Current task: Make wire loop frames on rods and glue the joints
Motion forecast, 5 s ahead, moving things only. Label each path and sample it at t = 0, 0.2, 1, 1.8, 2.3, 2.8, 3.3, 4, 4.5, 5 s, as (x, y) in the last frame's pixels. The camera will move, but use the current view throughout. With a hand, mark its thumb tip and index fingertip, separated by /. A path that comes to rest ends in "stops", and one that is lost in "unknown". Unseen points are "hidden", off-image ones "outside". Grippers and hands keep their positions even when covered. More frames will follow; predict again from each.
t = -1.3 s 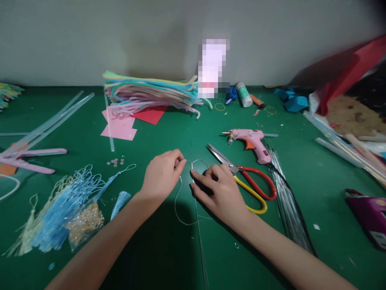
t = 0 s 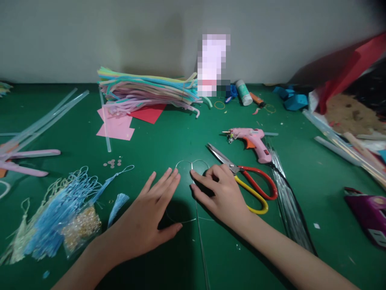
curved thin silver wire: (207, 167) (207, 167) (207, 167) (213, 188) (215, 191) (215, 191) (214, 190) (214, 189) (214, 191) (209, 179)
left hand: (179, 221)/(183, 177) (178, 220)/(184, 177) (179, 221)/(182, 175) (184, 228)/(182, 175) (191, 286)/(197, 253) (197, 288)/(202, 259) (200, 263)/(195, 228) (204, 266)/(197, 229) (205, 269)/(197, 230) (179, 195)/(178, 173)
right hand: (195, 184)/(190, 172) (194, 184)/(190, 173) (199, 185)/(193, 176) (214, 217)/(204, 211) (215, 247)/(205, 227) (217, 246)/(206, 232) (210, 230)/(198, 217) (211, 232)/(198, 217) (214, 231)/(200, 215) (218, 180)/(214, 169)

